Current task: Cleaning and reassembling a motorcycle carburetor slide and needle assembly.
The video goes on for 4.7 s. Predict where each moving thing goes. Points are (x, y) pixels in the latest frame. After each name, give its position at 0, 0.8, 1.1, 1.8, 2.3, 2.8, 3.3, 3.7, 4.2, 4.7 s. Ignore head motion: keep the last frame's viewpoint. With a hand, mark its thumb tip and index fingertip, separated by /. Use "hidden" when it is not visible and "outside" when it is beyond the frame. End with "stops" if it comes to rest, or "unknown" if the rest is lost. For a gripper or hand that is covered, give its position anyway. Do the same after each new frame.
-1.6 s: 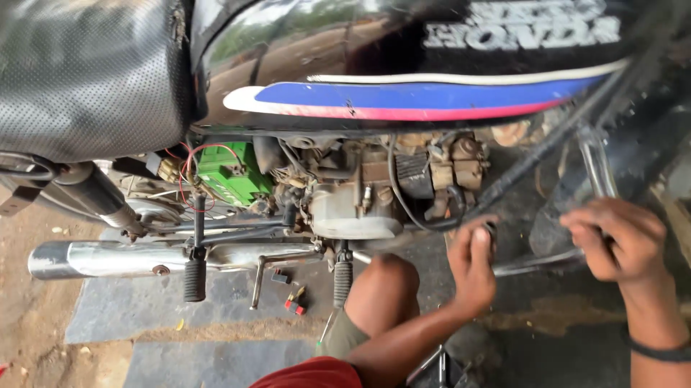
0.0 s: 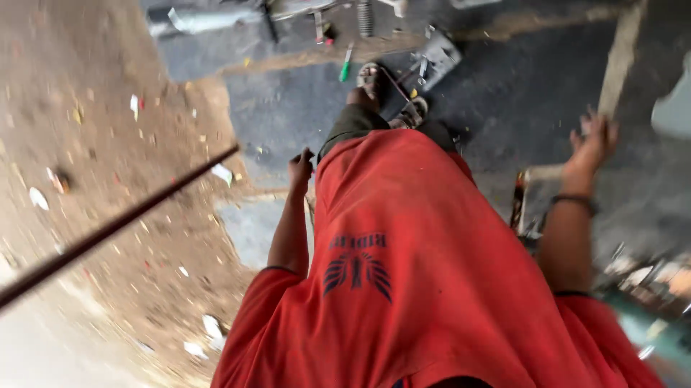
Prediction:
small dark cylindrical carburetor slide: hidden (399, 117) (393, 112) (380, 117) (384, 121) (351, 84) (356, 134) (359, 166) (367, 159) (361, 122)
thin metal carburetor needle with clip: hidden (414, 139) (395, 128) (373, 130) (381, 113) (386, 103) (397, 161) (366, 175) (375, 155) (370, 169)
left hand: (307, 146)/(314, 154) (398, 122)/(412, 96) (390, 119)/(408, 91) (379, 122)/(397, 95) (383, 137)/(397, 101) (365, 102)/(365, 69) (373, 146)/(363, 106) (369, 167)/(364, 140) (369, 165)/(372, 139) (365, 144)/(367, 108)
right hand: (601, 118)/(600, 113) (426, 158)/(432, 156) (396, 138)/(396, 140) (375, 139)/(381, 139) (428, 84)/(395, 94) (413, 116)/(401, 101) (407, 170)/(420, 160) (345, 194)/(360, 194) (367, 174)/(379, 169) (429, 148)/(436, 141)

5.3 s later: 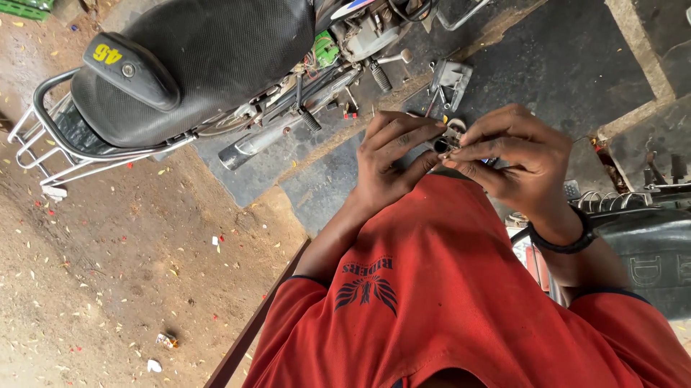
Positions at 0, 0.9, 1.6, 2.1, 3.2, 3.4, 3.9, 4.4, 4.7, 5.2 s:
small dark cylindrical carburetor slide: (441, 145) (416, 150) (454, 125) (503, 107) (516, 106) (519, 108) (509, 108) (507, 106) (481, 103) (416, 114)
thin metal carburetor needle with clip: (447, 154) (443, 152) (481, 130) (527, 102) (522, 106) hidden hidden hidden hidden hidden
left hand: (442, 155)/(440, 126) (435, 158)/(424, 138) (469, 136)/(459, 118) (503, 115)/(508, 85) (513, 117)/(521, 83) (514, 115)/(526, 84) (509, 116)/(518, 81) (507, 115)/(515, 79) (480, 107)/(485, 82) (427, 122)/(420, 100)
right hand: (446, 161)/(457, 152) (452, 159)/(456, 144) (484, 137)/(493, 127) (537, 104)/(546, 98) (522, 110)/(541, 105) (526, 113)/(534, 100) (541, 116)/(562, 109) (545, 116)/(553, 106) (639, 95)/(606, 99) (576, 74)/(588, 75)

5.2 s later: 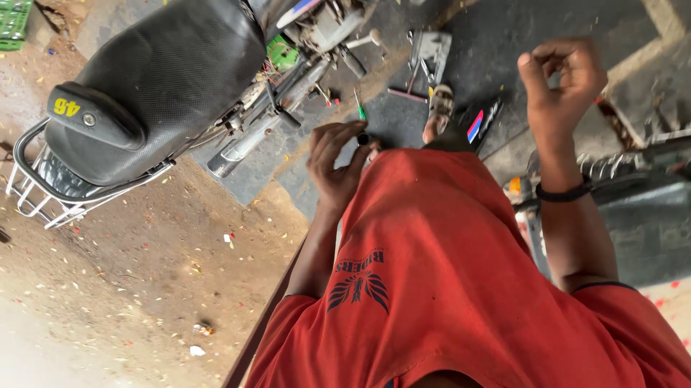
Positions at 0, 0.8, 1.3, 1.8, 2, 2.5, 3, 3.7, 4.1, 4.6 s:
small dark cylindrical carburetor slide: (363, 139) (360, 150) (353, 135) (345, 118) (347, 112) (360, 120) (366, 107) (356, 90) (358, 92) (362, 94)
green-handled flat screwdriver: (361, 108) (361, 108) (356, 63) (351, 13) outside (495, 26) (510, 115) (427, 112) (415, 131) (408, 115)
left hand: (377, 143)/(362, 126) (377, 148)/(361, 134) (377, 162)/(358, 153) (359, 117)/(340, 101) (364, 110)/(343, 96) (371, 125)/(358, 106) (380, 107)/(359, 91) (367, 88)/(342, 83) (366, 89)/(341, 84) (369, 92)/(348, 85)
right hand: (527, 61)/(539, 60) (520, 81)/(521, 96) (368, 58)/(370, 49) (312, 41)/(308, 4) (348, 53)/(351, 17) (524, 46)/(508, 33) (470, 127)/(509, 97) (422, 114)/(442, 85) (414, 134)/(415, 115) (409, 120)/(411, 95)

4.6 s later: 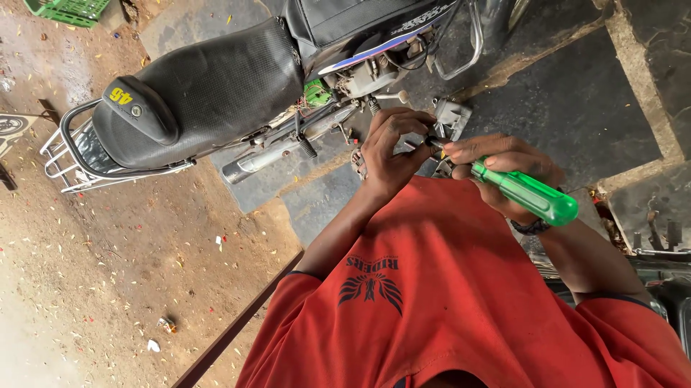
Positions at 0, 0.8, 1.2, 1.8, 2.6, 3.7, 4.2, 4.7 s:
small dark cylindrical carburetor slide: (430, 140) (436, 140) (436, 139) (430, 133) (434, 134) (433, 130) (432, 126) (431, 124)
green-handled flat screwdriver: (507, 184) (515, 189) (524, 193) (511, 191) (499, 179) (487, 163) (492, 167) (495, 167)
left hand: (435, 139)/(422, 129) (438, 141)/(428, 129) (437, 140)/(427, 129) (432, 137)/(431, 115) (436, 139)/(437, 115) (436, 134)/(433, 111) (438, 133)/(433, 108) (443, 134)/(434, 105)
right hand: (472, 177)/(485, 158) (474, 179)/(493, 160) (476, 177)/(499, 167) (483, 167)/(499, 161) (472, 161)/(484, 154) (463, 146)/(476, 137) (461, 148)/(479, 140) (463, 149)/(482, 141)

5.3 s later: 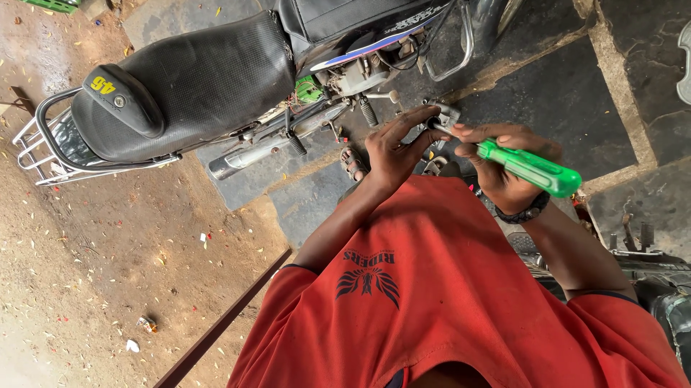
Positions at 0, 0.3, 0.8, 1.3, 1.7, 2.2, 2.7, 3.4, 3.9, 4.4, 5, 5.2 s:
small dark cylindrical carburetor slide: (431, 123) (431, 125) (431, 130) (432, 130) (429, 130) (431, 138) (433, 138) (431, 139) (429, 134) (429, 132) (418, 107) (410, 105)
green-handled flat screwdriver: (510, 160) (512, 158) (504, 153) (498, 151) (514, 166) (505, 186) (507, 177) (502, 177) (497, 180) (585, 229) (572, 269) (552, 300)
left hand: (443, 135)/(434, 109) (444, 136)/(435, 109) (444, 137)/(435, 115) (443, 138)/(431, 117) (441, 138)/(430, 114) (436, 142)/(429, 108) (443, 148)/(444, 111) (434, 143)/(441, 122) (427, 142)/(432, 117) (437, 132)/(433, 106) (433, 109)/(417, 84) (426, 105)/(406, 81)
right hand: (466, 148)/(497, 134) (464, 145)/(504, 131) (459, 139)/(491, 128) (455, 136)/(481, 138) (473, 144)/(512, 140) (462, 160)/(495, 156) (462, 154)/(495, 148) (458, 152)/(488, 149) (453, 154)/(484, 153) (541, 192)/(595, 204) (549, 224)/(624, 259) (522, 251)/(574, 296)

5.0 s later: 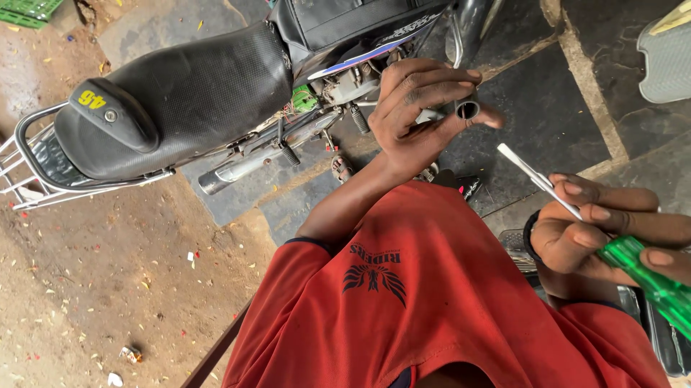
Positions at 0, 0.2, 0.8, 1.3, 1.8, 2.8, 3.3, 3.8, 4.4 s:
small dark cylindrical carburetor slide: (465, 109) (459, 107) (452, 118) (457, 127) (460, 128) (460, 130) (456, 131) (447, 126) (440, 127)
green-handled flat screwdriver: (626, 257) (612, 287) (516, 275) (492, 256) (496, 254) (540, 242) (549, 272) (572, 294) (564, 265)
left hand: (479, 111)/(467, 87) (472, 107)/(458, 84) (475, 117)/(435, 111) (476, 121)/(458, 102) (476, 121)/(457, 108) (475, 132)/(456, 111) (474, 129)/(459, 105) (493, 130)/(439, 115) (462, 120)/(437, 109)
right hand: (595, 216)/(682, 243) (569, 243)/(641, 280) (462, 225)/(509, 254) (447, 204)/(476, 224) (451, 197)/(481, 221) (485, 172)/(527, 193) (484, 203)/(542, 234) (518, 228)/(589, 251) (497, 212)/(567, 233)

